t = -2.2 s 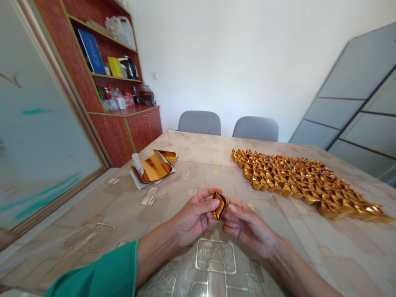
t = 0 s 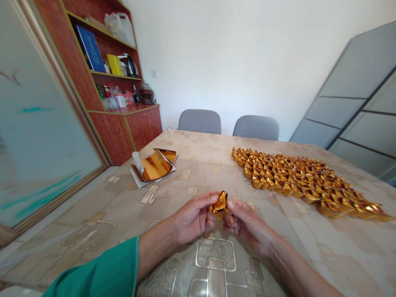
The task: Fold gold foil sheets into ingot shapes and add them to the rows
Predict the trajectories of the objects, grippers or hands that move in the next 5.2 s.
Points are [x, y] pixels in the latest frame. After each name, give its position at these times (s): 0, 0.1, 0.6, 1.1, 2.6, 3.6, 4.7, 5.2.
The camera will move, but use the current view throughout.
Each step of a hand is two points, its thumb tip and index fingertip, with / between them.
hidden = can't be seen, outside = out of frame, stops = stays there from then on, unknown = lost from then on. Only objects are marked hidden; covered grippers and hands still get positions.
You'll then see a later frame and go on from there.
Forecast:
gold foil ingot: [220, 204] [220, 203] [223, 200] [219, 196] [219, 201] [219, 202] [227, 203] [227, 209]
left hand: [218, 199]/[220, 197] [219, 199]/[219, 196] [219, 199]/[222, 194] [227, 208]/[226, 193] [227, 214]/[225, 211] [228, 214]/[227, 209] [220, 204]/[221, 202] [221, 209]/[222, 201]
right hand: [228, 202]/[226, 212] [229, 202]/[225, 211] [231, 199]/[231, 209] [228, 198]/[229, 208] [227, 204]/[228, 204] [228, 201]/[232, 206] [233, 201]/[243, 219] [231, 206]/[229, 216]

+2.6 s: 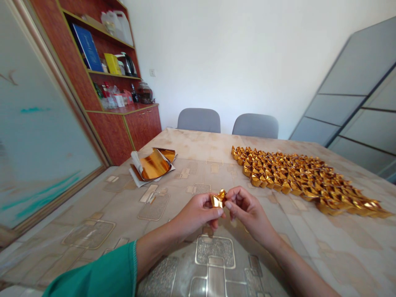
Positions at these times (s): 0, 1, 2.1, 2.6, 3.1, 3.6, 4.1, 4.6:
gold foil ingot: [218, 200] [218, 200] [226, 201] [226, 207] [224, 211] [220, 212] [221, 210] [219, 209]
left hand: [226, 212]/[224, 209] [227, 212]/[226, 207] [219, 203]/[219, 200] [220, 207]/[221, 199] [220, 208]/[222, 200] [225, 211]/[222, 204] [222, 205]/[222, 204] [222, 208]/[223, 203]
right hand: [226, 202]/[227, 202] [227, 199]/[231, 204] [232, 199]/[242, 217] [230, 204]/[228, 214] [229, 204]/[234, 217] [226, 204]/[226, 215] [227, 203]/[232, 215] [226, 206]/[224, 210]

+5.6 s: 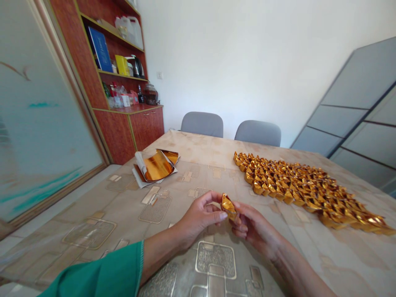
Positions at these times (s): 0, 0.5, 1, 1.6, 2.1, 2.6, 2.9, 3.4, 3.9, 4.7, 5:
gold foil ingot: [230, 209] [224, 204] [223, 203] [312, 218] [319, 215] hidden hidden hidden hidden hidden hidden
gold foil sheet: [158, 166] [158, 166] [158, 166] [158, 166] [158, 166] [158, 166] [154, 164] [158, 162] [157, 165] [167, 161] [221, 203]
left hand: [229, 215]/[225, 202] [226, 214]/[218, 201] [226, 210]/[220, 199] [218, 204]/[218, 199] [209, 194]/[212, 192] [164, 170]/[167, 165] [157, 180]/[160, 176] [155, 172]/[158, 178] [154, 167]/[154, 170] [174, 167]/[180, 166] [217, 218]/[218, 217]
right hand: [235, 204]/[234, 214] [230, 211]/[227, 209] [232, 210]/[226, 209] [316, 225]/[311, 221] [320, 220]/[320, 220] [243, 193]/[242, 197] [223, 197]/[220, 202] [230, 197]/[227, 202] [230, 198]/[227, 203] [234, 187]/[225, 189] [234, 188]/[222, 195]

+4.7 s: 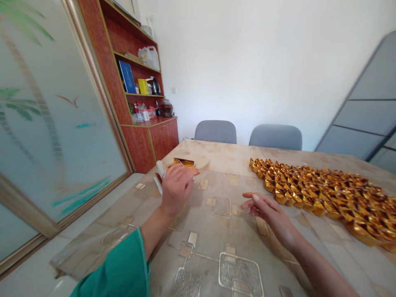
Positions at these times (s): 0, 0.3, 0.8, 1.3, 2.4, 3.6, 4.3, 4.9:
gold foil sheet: [189, 171] [242, 211] [233, 207] [240, 226] [239, 211] [244, 213] stops
left hand: [192, 175]/[198, 174] [238, 227]/[238, 227] [223, 216]/[219, 209] [228, 231]/[235, 234] [225, 213]/[229, 214] [232, 222]/[240, 221] unknown
right hand: [253, 195]/[244, 197] [253, 196]/[242, 203] [248, 215]/[239, 213] [260, 241]/[245, 238] [253, 216]/[261, 226] [255, 218]/[260, 222] [252, 237]/[247, 232] [262, 242]/[252, 233]

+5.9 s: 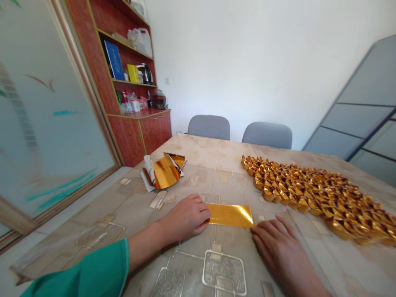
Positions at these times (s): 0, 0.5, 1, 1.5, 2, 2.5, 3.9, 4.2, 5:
left hand: [209, 221]/[207, 223] [211, 226]/[210, 225] [213, 225]/[210, 227] [213, 225]/[209, 222] [212, 221]/[209, 220] [209, 219]/[207, 220] [210, 235]/[222, 227] [209, 234]/[222, 229] [218, 223]/[219, 214]
right hand: [257, 233]/[251, 236] [222, 226]/[221, 230] [227, 230]/[228, 239] [230, 228]/[231, 237] [232, 231]/[230, 235] [230, 229]/[223, 227] [229, 230]/[226, 226] [228, 231]/[227, 228] [245, 243]/[235, 236]

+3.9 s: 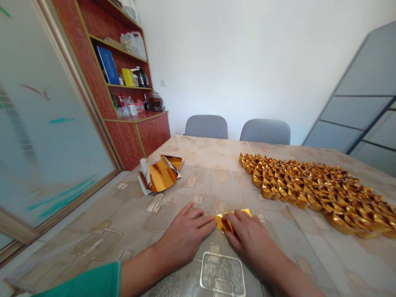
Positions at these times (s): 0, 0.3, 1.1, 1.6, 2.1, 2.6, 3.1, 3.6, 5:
gold foil sheet: [228, 220] [228, 221] [228, 221] [224, 234] [225, 230] [223, 220] [221, 222] [221, 219] [225, 220]
left hand: [208, 236]/[220, 227] [207, 235]/[220, 229] [215, 223]/[216, 214] [217, 223]/[227, 219] [223, 253]/[223, 242] [216, 235]/[214, 239] [213, 252]/[210, 240] [206, 234]/[204, 237] [209, 244]/[221, 239]
right hand: [228, 230]/[225, 226] [227, 230]/[225, 228] [243, 243]/[233, 236] [235, 231]/[222, 234] [233, 227]/[225, 225] [235, 235]/[225, 234] [227, 236]/[227, 238] [225, 226]/[228, 237] [234, 229]/[237, 229]

